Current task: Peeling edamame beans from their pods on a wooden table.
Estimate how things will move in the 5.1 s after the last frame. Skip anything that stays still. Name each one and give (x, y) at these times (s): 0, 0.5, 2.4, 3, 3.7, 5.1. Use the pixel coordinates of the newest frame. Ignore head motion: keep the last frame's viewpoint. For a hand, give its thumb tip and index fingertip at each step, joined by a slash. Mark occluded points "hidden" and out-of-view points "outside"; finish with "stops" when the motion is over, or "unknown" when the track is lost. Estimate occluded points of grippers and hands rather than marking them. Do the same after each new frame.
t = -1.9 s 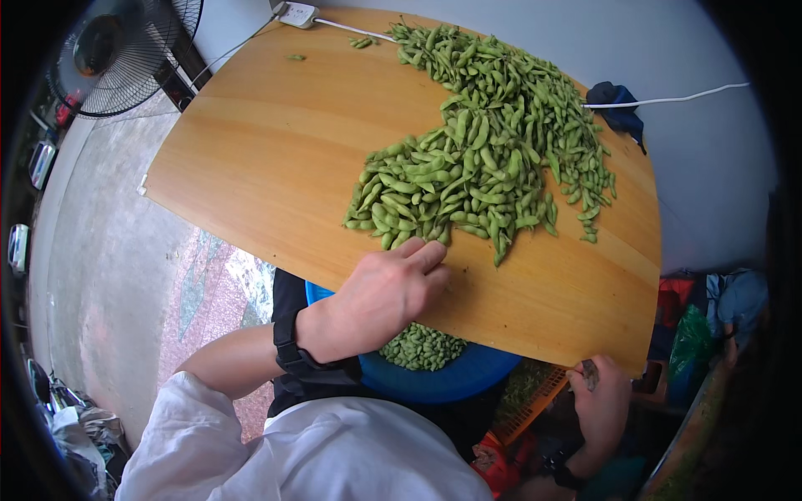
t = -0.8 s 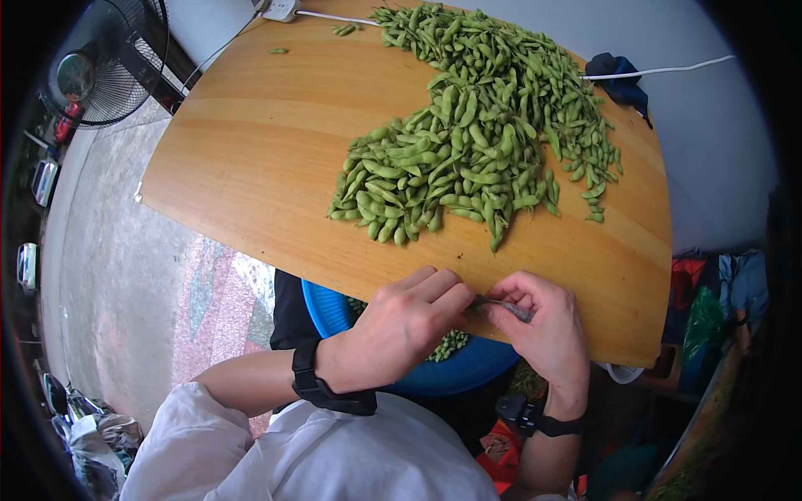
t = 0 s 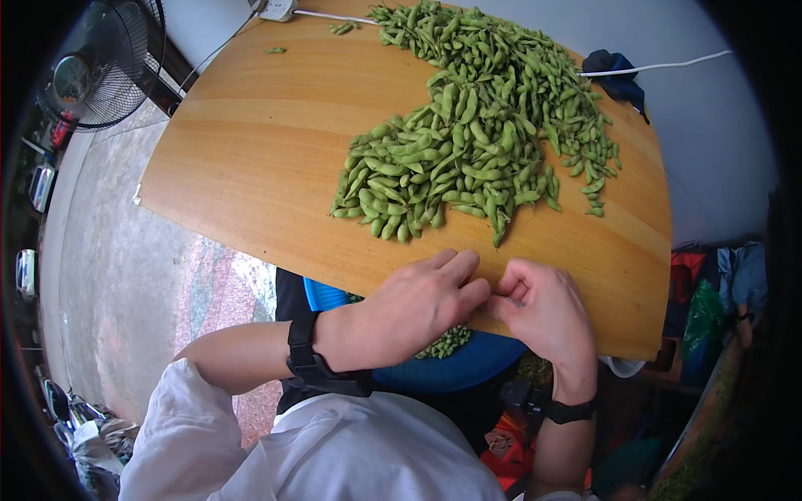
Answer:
small metal blade with taped handle: (500, 296) (489, 299) (587, 359) (496, 302) (497, 296) (491, 288)
left hand: (463, 316)/(466, 296) (452, 322)/(453, 312) (436, 253)/(445, 233) (446, 316)/(459, 289) (448, 316)/(459, 296) (443, 318)/(442, 301)
right hand: (487, 304)/(505, 299) (485, 304)/(502, 301) (557, 363)/(573, 352) (479, 304)/(489, 296) (479, 300)/(497, 296) (461, 300)/(473, 289)

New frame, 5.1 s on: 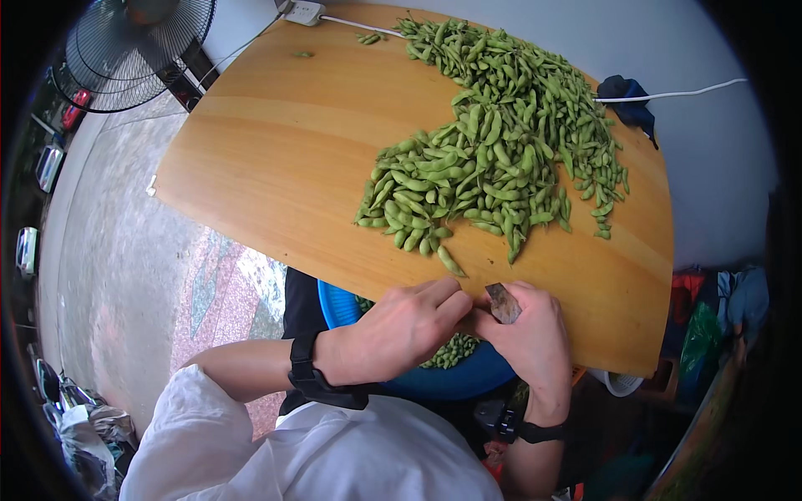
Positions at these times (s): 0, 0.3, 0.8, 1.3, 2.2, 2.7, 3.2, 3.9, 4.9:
small metal blade with taped handle: (503, 302) (560, 353) (559, 342) (522, 307) (498, 299) (536, 317) (513, 317) (498, 314) (596, 391)
green edamame pod: (450, 261) (450, 261) (490, 306) hidden hidden hidden hidden hidden hidden
left hand: (455, 328)/(456, 312) (445, 343)/(464, 326) (462, 308)/(475, 298) (477, 320)/(492, 293) (464, 329)/(472, 313) (468, 328)/(472, 306) (476, 315)/(479, 294) (469, 304)/(472, 283) (439, 253)/(443, 246)
right hand: (474, 312)/(485, 302) (537, 355)/(541, 350) (549, 346)/(556, 330) (504, 307)/(513, 299) (501, 303)/(520, 302) (499, 329)/(512, 320) (484, 322)/(500, 315) (475, 323)/(494, 314) (573, 390)/(584, 384)

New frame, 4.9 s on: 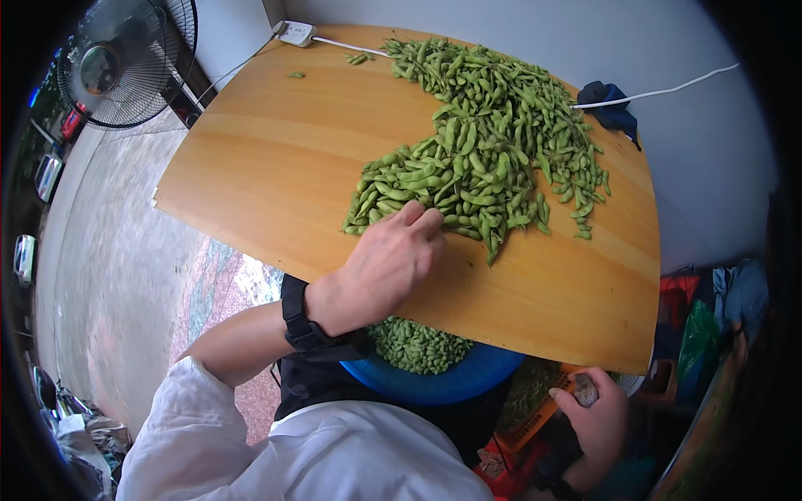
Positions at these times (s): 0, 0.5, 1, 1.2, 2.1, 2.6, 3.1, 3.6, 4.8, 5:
small metal blade with taped handle: (585, 390) (498, 319) (494, 314) (493, 312) (497, 314) (529, 340) (586, 374) (487, 317) stops
green edamame pod: hidden (458, 318) hidden hidden hidden (496, 342) hidden hidden hidden hidden
green edamame pod: hidden (418, 246) (418, 246) (418, 246) (418, 246) (418, 246) (434, 277) (449, 308) hidden hidden
left hand: (422, 258)/(426, 252) (445, 328)/(457, 306) (446, 327)/(459, 303) (445, 327)/(458, 307) (441, 331)/(445, 311) (438, 352)/(442, 336) (424, 287)/(438, 273) (437, 318)/(445, 299) (446, 321)/(448, 305) (450, 320)/(448, 303)
right hand: (561, 389)/(573, 383) (483, 319)/(491, 311) (473, 316)/(483, 309) (473, 315)/(484, 311) (470, 320)/(479, 315) (505, 340)/(508, 333) (568, 377)/(575, 364) (471, 316)/(478, 312) stops

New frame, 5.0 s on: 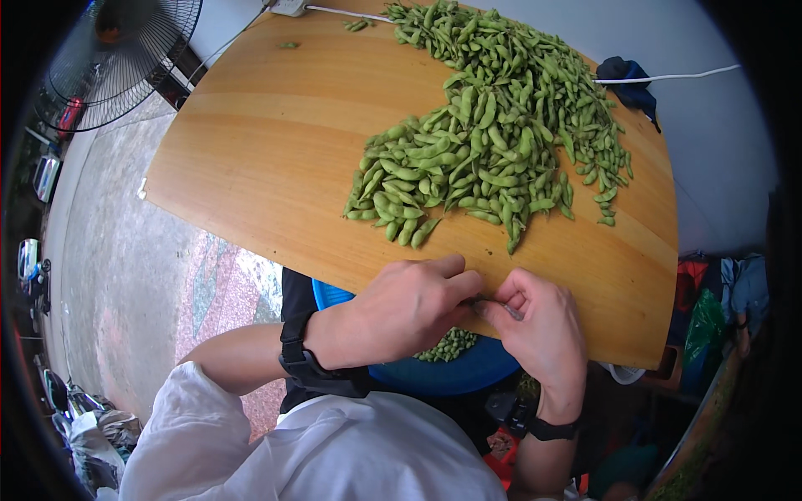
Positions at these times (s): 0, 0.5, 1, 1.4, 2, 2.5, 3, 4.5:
small metal blade with taped handle: (503, 307) (495, 306) (494, 296) (493, 295) (615, 384) (502, 305) (495, 298) (522, 335)
green edamame pod: (424, 232) (424, 232) (424, 232) (424, 232) (431, 227) (462, 300) (466, 304) (477, 326)
left hand: (465, 312)/(463, 294) (442, 315)/(450, 296) (446, 320)/(450, 293) (443, 311)/(439, 289) (419, 252)/(421, 237) (443, 304)/(452, 287) (443, 307)/(452, 292) (441, 325)/(438, 304)
right hand: (481, 305)/(498, 306) (481, 305)/(496, 304) (459, 307)/(479, 298) (464, 305)/(482, 293) (593, 386)/(602, 382) (485, 305)/(494, 297) (477, 299)/(489, 298) (497, 333)/(509, 328)

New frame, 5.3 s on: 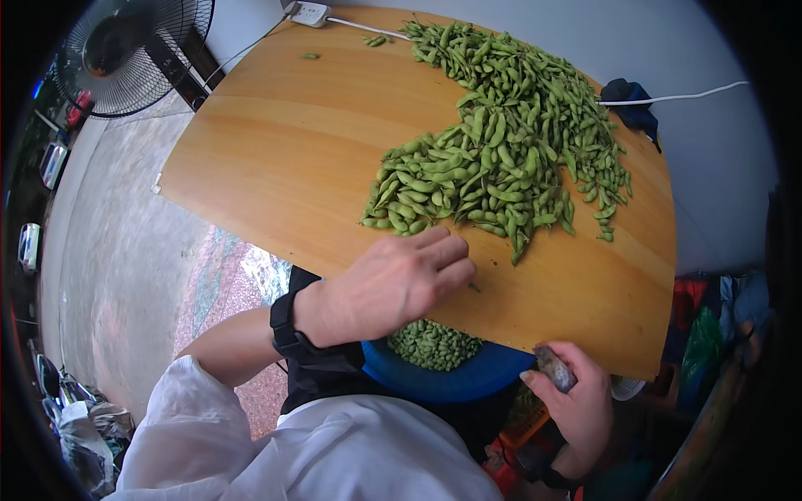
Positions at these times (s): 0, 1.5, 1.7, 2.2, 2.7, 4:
small metal blade with taped handle: (554, 367) (514, 323) (510, 317) (504, 317) (511, 314) (535, 334)
green edamame pod: (472, 286) hidden hidden hidden (467, 328) (497, 327)
left hand: (441, 289)/(461, 270) (459, 331)/(470, 318) (465, 333)/(472, 317) (459, 338)/(464, 322) (435, 344)/(453, 329) (511, 303)/(491, 301)
right hand: (532, 370)/(544, 355) (491, 324)/(505, 318) (491, 323)/(506, 317) (488, 323)/(504, 319) (484, 327)/(494, 317) (504, 310)/(508, 317)

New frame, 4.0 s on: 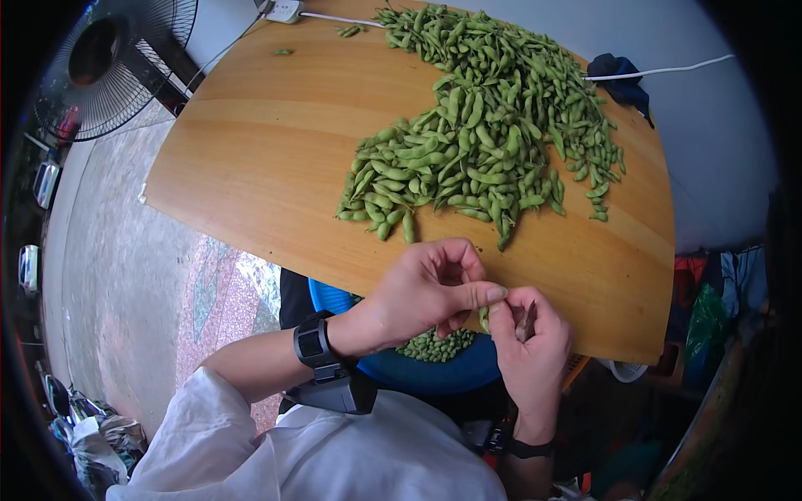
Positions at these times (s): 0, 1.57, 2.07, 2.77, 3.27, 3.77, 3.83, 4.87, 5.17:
small metal blade with taped handle: (526, 322) (537, 317) (530, 317) (530, 327) (602, 387) hidden hidden (510, 290) (504, 285)
green edamame pod: (485, 317) (486, 299) (489, 286) (480, 306) hidden hidden hidden hidden hidden
left hand: (497, 291)/(476, 290) (485, 289)/(489, 290) (483, 286)/(490, 283) (442, 326)/(462, 317) (394, 269)/(425, 236) (435, 298)/(463, 276) (439, 303)/(459, 277) (454, 308)/(473, 281) (453, 310)/(467, 287)
right hand: (491, 299)/(497, 305) (487, 306)/(498, 291) (482, 299)/(498, 288) (483, 311)/(491, 304) (582, 390)/(592, 374) (411, 388)/(408, 332) (400, 380)/(398, 322) (488, 293)/(492, 282) (489, 290)/(500, 282)

